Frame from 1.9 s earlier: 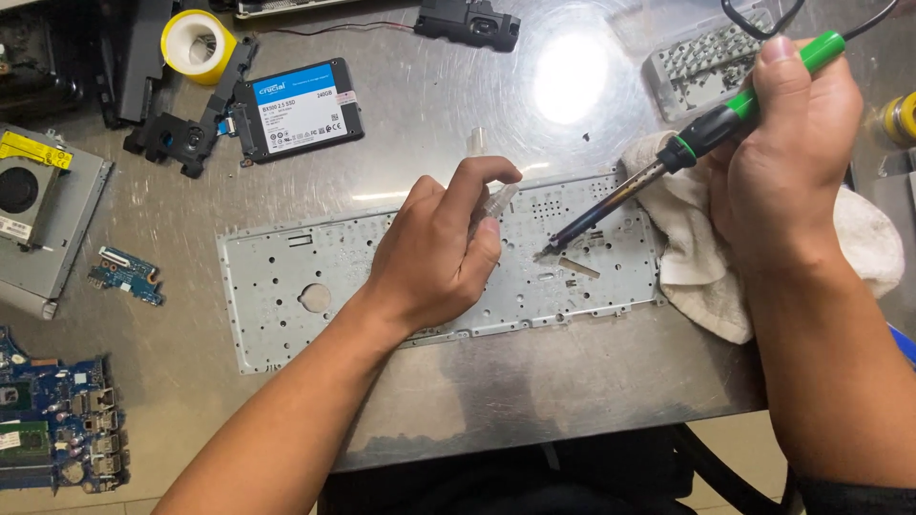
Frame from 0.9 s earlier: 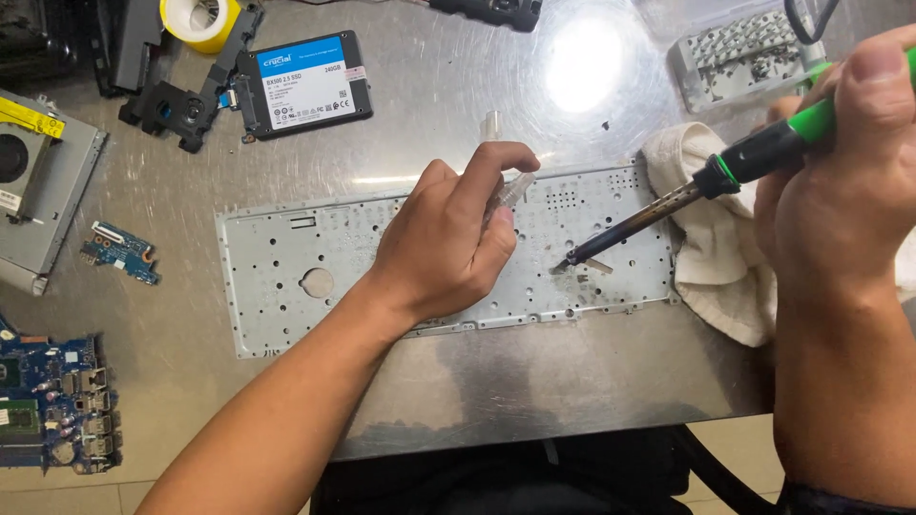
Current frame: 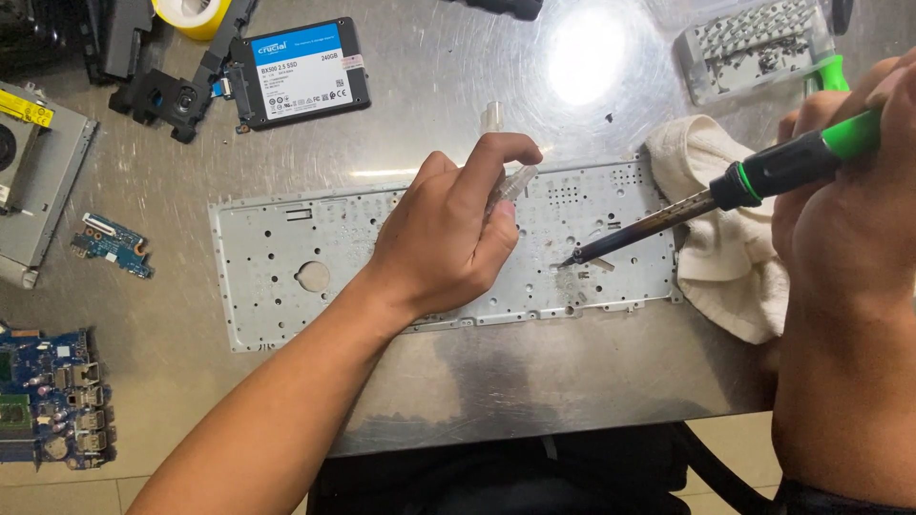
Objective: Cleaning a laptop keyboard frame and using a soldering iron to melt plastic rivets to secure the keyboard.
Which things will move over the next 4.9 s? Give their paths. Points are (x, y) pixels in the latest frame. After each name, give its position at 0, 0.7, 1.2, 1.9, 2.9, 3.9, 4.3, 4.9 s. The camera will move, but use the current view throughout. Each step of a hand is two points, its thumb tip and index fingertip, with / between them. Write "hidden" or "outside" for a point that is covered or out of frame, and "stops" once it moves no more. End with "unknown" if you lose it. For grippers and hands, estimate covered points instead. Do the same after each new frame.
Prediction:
green and black soldering iron: (766, 173) (755, 172) (763, 170) (757, 173) (761, 174) (759, 285) (758, 275) (767, 266)
right hand: (904, 67)/(872, 123) (906, 65)/(861, 109) (901, 65)/(864, 103) (906, 66)/(866, 115) (909, 70)/(873, 117) (840, 277)/(884, 298) (795, 245)/(893, 271) (813, 246)/(898, 259)

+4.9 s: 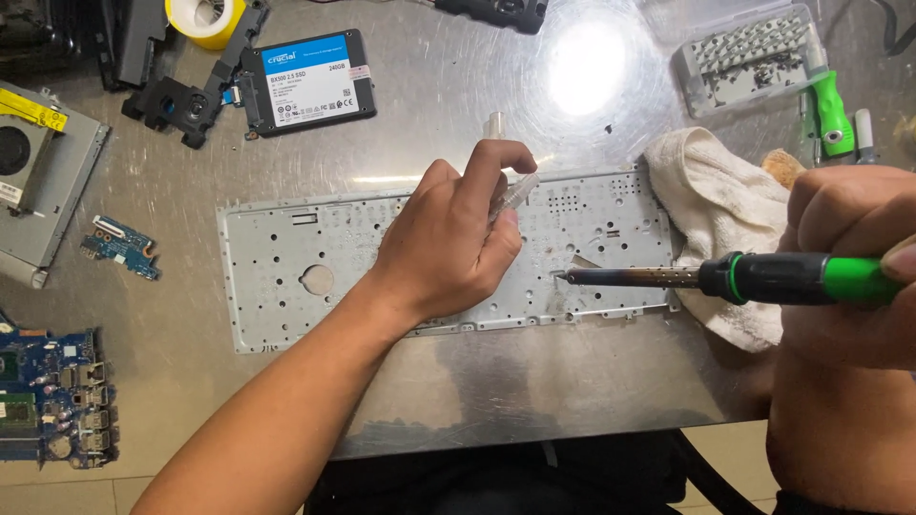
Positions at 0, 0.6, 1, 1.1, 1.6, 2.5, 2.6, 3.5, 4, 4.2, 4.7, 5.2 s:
green and black soldering iron: (763, 278) (792, 228) outside outside outside (866, 14) (706, 71) (673, 88) (660, 90) (655, 92) (660, 94) (655, 108)
white cleaning cloth: (728, 226) (728, 226) (728, 226) (728, 226) (728, 226) (613, 270) (601, 273) (650, 310) (636, 296) (650, 299) (643, 314) (643, 314)
small clear spray bottle: (515, 195) (513, 195) (462, 178) (435, 178) hidden hidden hidden hidden hidden hidden (562, 428) (586, 368)
silver perforated keyboard frame: (447, 260) (447, 260) (447, 260) (447, 260) (447, 260) (447, 260) (447, 260) (446, 289) (445, 270) (449, 284) stops
left hand: (506, 219)/(525, 174) (504, 220)/(523, 176) (481, 192)/(475, 134) (471, 183)/(458, 133) (701, 270)/(651, 247) (545, 292)/(543, 270) (541, 288)/(547, 266) (630, 341)/(642, 352) (604, 290)/(600, 293) (640, 311)/(631, 352) (611, 395)/(580, 388) (576, 374)/(566, 360)
right hand: (807, 258)/(888, 272) outside outside outside outside outside (819, 85)/(785, 101) (780, 99)/(755, 109) (767, 102)/(744, 114) (762, 101)/(743, 109) (761, 101)/(741, 109) (751, 119)/(740, 122)

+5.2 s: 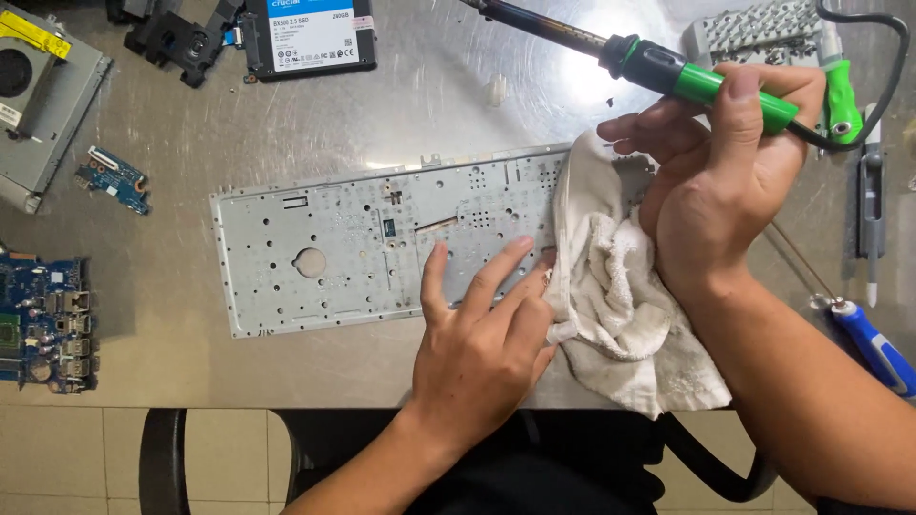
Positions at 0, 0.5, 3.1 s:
green and black soldering iron: (648, 66) (626, 85) hidden
white cleaning cloth: (624, 283) (619, 286) (778, 378)
small clear spray bottle: (561, 332) (564, 342) (776, 295)
left hand: (552, 340)/(541, 320) (543, 317)/(537, 336) (856, 355)/(862, 348)
right hand: (740, 77)/(732, 86) (716, 93)/(716, 98) outside

